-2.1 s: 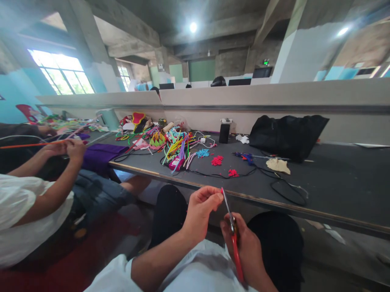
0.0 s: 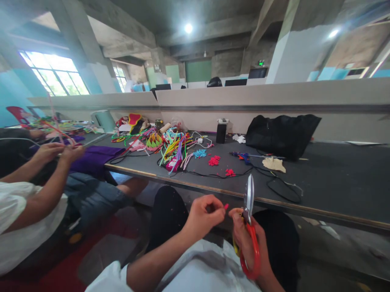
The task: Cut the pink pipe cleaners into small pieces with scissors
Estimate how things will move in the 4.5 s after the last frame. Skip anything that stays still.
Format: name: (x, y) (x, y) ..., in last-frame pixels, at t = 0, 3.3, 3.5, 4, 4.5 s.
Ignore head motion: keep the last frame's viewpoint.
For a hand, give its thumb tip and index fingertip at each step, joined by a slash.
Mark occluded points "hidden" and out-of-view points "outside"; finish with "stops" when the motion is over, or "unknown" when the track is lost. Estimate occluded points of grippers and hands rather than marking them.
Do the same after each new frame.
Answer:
scissors with red and yellow handles: (248, 224) (255, 224) (258, 211) (253, 215) hidden
short pink pipe cleaner piece: hidden (227, 170) (233, 186) (229, 190) (224, 196)
left hand: (223, 211)/(223, 214) (225, 172)/(226, 176) (230, 190)/(230, 192) (233, 215)/(233, 217) (225, 202)/(223, 203)
right hand: (234, 216)/(231, 218) (243, 219)/(239, 218) (244, 206)/(240, 203) (237, 210)/(232, 210) unknown

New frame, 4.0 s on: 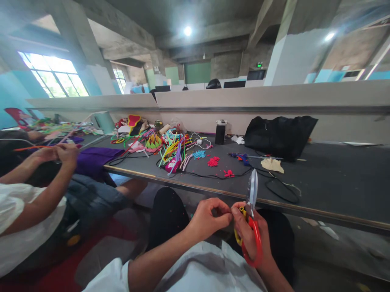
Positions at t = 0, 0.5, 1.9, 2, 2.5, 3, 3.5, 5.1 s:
scissors with red and yellow handles: (250, 215) hidden (232, 232) (231, 232) (241, 228) (252, 230) (255, 227) (235, 235)
short pink pipe cleaner piece: (227, 191) (222, 197) (225, 194) (225, 195) (224, 196) (231, 218) hidden (226, 197)
left hand: (231, 215)/(231, 217) (223, 203)/(221, 203) (226, 201)/(223, 201) (226, 201)/(223, 202) (225, 202)/(224, 204) (227, 226)/(229, 224) (235, 227)/(232, 228) (228, 203)/(226, 205)

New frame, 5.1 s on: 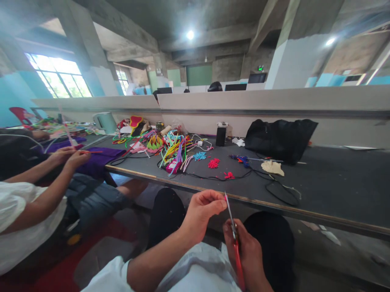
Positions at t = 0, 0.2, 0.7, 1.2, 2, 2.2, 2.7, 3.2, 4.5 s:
scissors with red and yellow handles: (235, 236) (234, 235) (234, 235) (255, 230) (238, 234) (234, 235) stops
short pink pipe cleaner piece: (226, 198) (227, 199) (226, 198) (231, 221) (226, 208) (221, 197) (223, 196) stops
left hand: (228, 204)/(226, 205) (229, 204)/(227, 206) (229, 204)/(227, 206) (226, 227)/(229, 226) (225, 213)/(224, 217) (221, 202)/(219, 206) (225, 201)/(223, 205) (226, 201)/(224, 205) (225, 199)/(221, 207)
right hand: (225, 227)/(225, 229) (222, 228)/(224, 227) (224, 228)/(224, 232) (236, 225)/(232, 220) unknown

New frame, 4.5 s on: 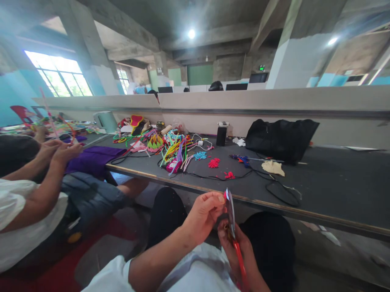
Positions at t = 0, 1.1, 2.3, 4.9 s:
scissors with red and yellow handles: (233, 236) (251, 225) (254, 221) (224, 235)
short pink pipe cleaner piece: (225, 195) (227, 202) (225, 207) hidden
left hand: (225, 199)/(221, 207) (226, 206)/(223, 210) (227, 212)/(224, 213) (229, 171)/(226, 170)
right hand: (219, 230)/(217, 230) (235, 219)/(231, 214) (236, 213)/(233, 214) (217, 235)/(214, 236)

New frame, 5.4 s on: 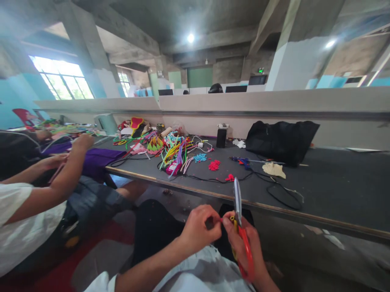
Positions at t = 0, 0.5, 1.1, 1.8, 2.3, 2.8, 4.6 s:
scissors with red and yellow handles: (238, 226) (240, 232) (227, 236) (239, 237) (237, 236) (241, 231) hidden
short pink pipe cleaner piece: (221, 220) (216, 212) (210, 202) (216, 210) (219, 213) (221, 216) (225, 227)
left hand: (216, 221)/(218, 224) (222, 230)/(222, 235) (213, 207)/(210, 210) (216, 217)/(216, 221) (217, 234)/(219, 236) (217, 221)/(218, 225) (226, 233)/(222, 233)
right hand: (226, 221)/(222, 220) (227, 225)/(222, 227) (220, 233)/(222, 228) (225, 229)/(223, 230) (222, 229)/(222, 236) (227, 225)/(225, 228) unknown

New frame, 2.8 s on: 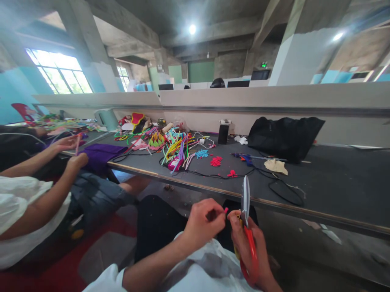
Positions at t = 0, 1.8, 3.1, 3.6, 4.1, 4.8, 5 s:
scissors with red and yellow handles: (246, 225) hidden (231, 234) (231, 234) (231, 234) (252, 228) (249, 231)
short pink pipe cleaner piece: (226, 210) (231, 221) (218, 198) (219, 197) (220, 198) (232, 223) (231, 219)
left hand: (222, 215)/(223, 219) (231, 227)/(227, 227) (221, 203)/(218, 206) (221, 204)/(219, 207) (222, 204)/(219, 206) (232, 229)/(229, 229) (229, 231)/(228, 234)

